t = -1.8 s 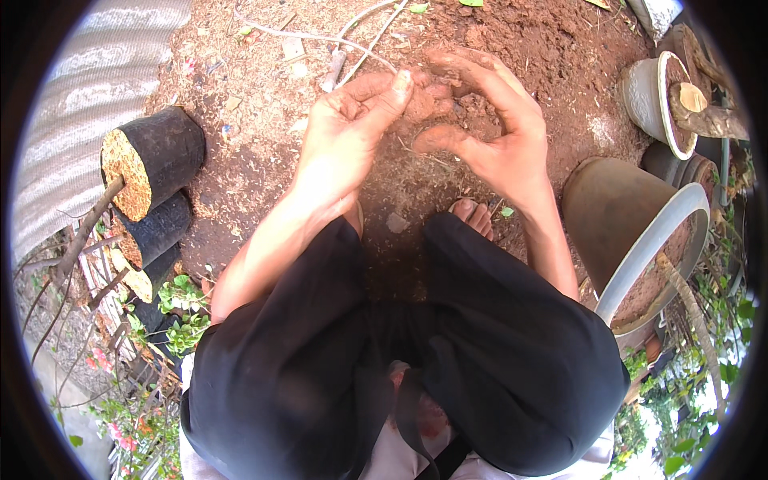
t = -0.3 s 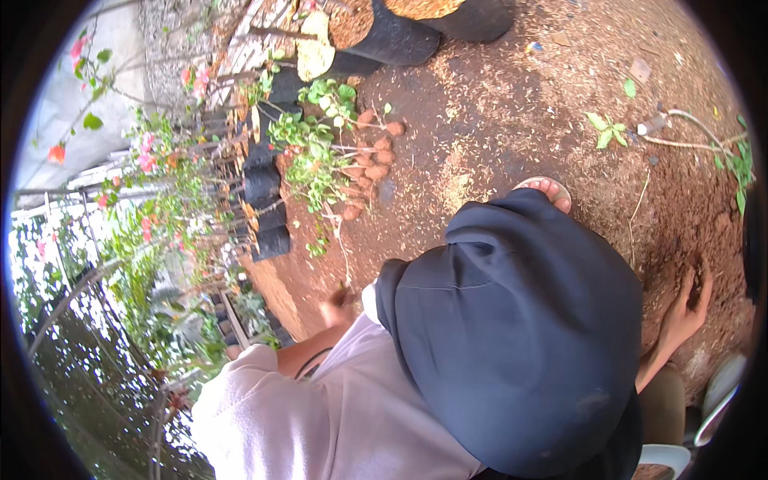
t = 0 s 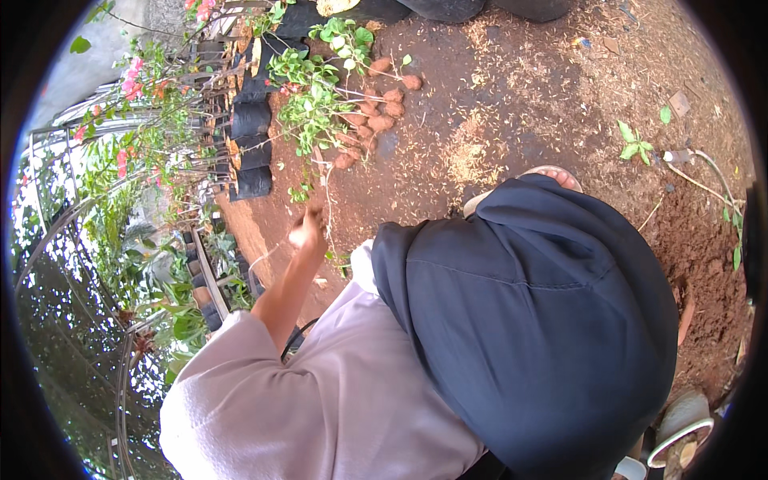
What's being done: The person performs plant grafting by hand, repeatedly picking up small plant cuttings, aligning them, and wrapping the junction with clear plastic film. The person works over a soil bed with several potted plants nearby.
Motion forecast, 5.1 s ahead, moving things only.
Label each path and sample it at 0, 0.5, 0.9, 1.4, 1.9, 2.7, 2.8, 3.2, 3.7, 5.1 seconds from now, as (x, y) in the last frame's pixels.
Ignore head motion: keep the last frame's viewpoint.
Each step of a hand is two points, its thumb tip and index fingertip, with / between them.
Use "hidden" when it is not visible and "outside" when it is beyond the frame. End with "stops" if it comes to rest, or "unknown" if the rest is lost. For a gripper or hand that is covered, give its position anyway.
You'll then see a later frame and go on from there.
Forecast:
thin plant cutting with soil ball: (307, 223) (351, 149) (356, 152) hidden hidden hidden hidden hidden hidden hidden
leafy grafted cutting with plastic-wrapped base: (704, 169) (704, 169) (704, 169) (704, 169) (704, 169) (704, 169) (710, 167) (719, 212) hidden (733, 140)
left hand: (310, 211)/(313, 212) (371, 146)/(361, 148) (370, 145)/(367, 154) (499, 50)/(545, 96) (658, 185)/(683, 179) (691, 151)/(690, 135) (692, 148)/(690, 131) (700, 189)/(697, 180) (716, 165)/(720, 162) (692, 130)/(694, 124)
right hand: (678, 294)/(689, 282) (672, 302)/(684, 291) (673, 290)/(683, 281) (679, 296)/(691, 289) (681, 326)/(692, 332) (679, 274)/(691, 276) (674, 278)/(686, 280) (676, 288)/(689, 289) (688, 268)/(701, 262) (706, 271)/(717, 271)

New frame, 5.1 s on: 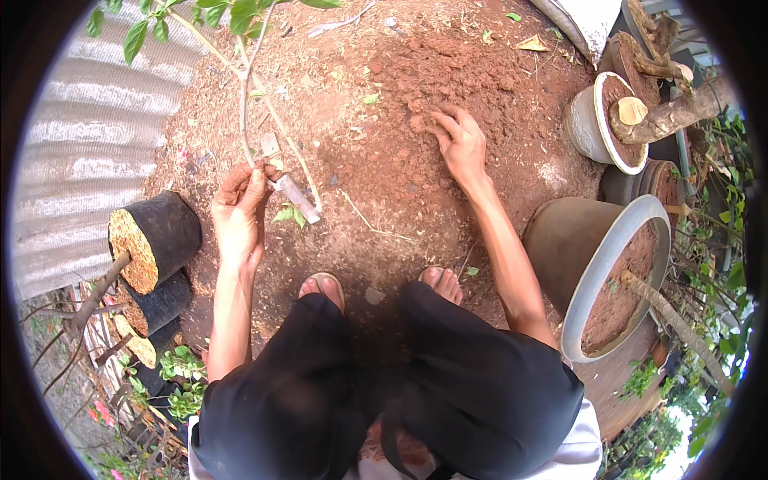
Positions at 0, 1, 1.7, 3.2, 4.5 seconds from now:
leafy grafted cutting with plastic-wrapped base: (258, 126) (256, 131) (263, 135) (287, 143) (288, 147)
clump of reddish-brown soil: hidden (443, 145) (447, 154) (423, 190) (439, 178)
left hand: (258, 176)/(258, 164) (256, 178)/(258, 167) (265, 180)/(265, 167) (283, 177)/(287, 169) (282, 183)/(282, 172)
right hand: (432, 126)/(435, 108) (443, 150)/(443, 136) (440, 146)/(441, 131) (424, 147)/(425, 176) (457, 138)/(445, 164)

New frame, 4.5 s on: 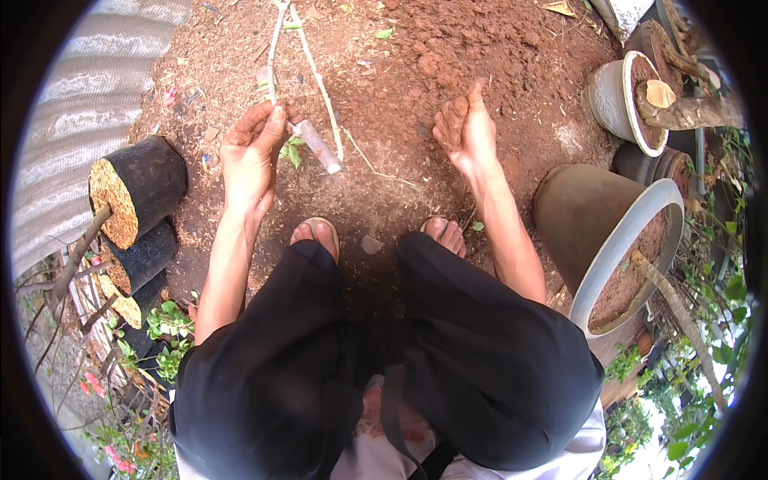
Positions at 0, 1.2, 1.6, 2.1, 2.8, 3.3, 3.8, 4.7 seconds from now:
leafy grafted cutting with plastic-wrapped base: (288, 74) (292, 78) (292, 79) (292, 80) (289, 80) (288, 81) (286, 83) (302, 84)
clump of reddish-brown soil: (454, 122) (438, 95) (444, 96) (436, 93) (440, 90) (445, 94) (442, 93) (399, 136)
right hand: (477, 83)/(463, 109) (436, 107)/(437, 74) (437, 113)/(447, 72) (445, 116)/(442, 67) (445, 121)/(444, 64) (459, 140)/(450, 63) (473, 130)/(454, 60) (431, 101)/(393, 119)

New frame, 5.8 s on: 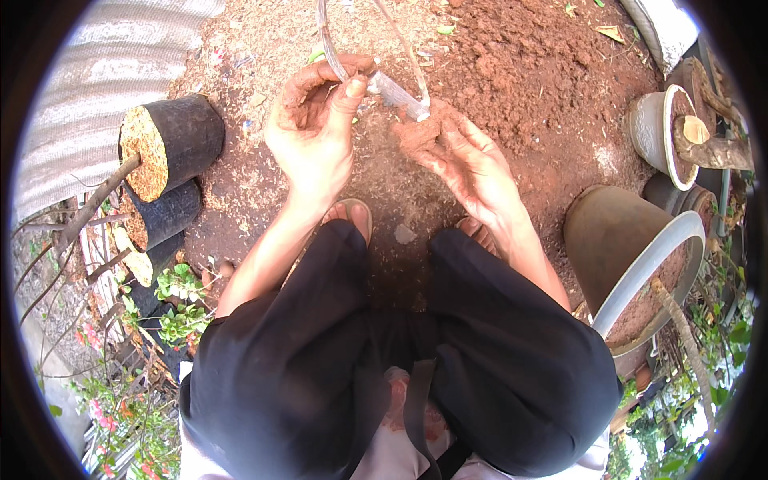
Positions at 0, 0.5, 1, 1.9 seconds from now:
leafy grafted cutting with plastic-wrapped base: (360, 53) (366, 56) (397, 63) (364, 54)
clump of reddish-brown soil: (419, 130) (435, 129) (438, 138) (434, 123)
left hand: (358, 83)/(343, 63) (369, 95)/(366, 69) (387, 102)/(394, 85) (367, 93)/(369, 76)
right hand: (446, 127)/(429, 106) (459, 125)/(442, 105) (460, 129)/(443, 110) (450, 130)/(446, 92)

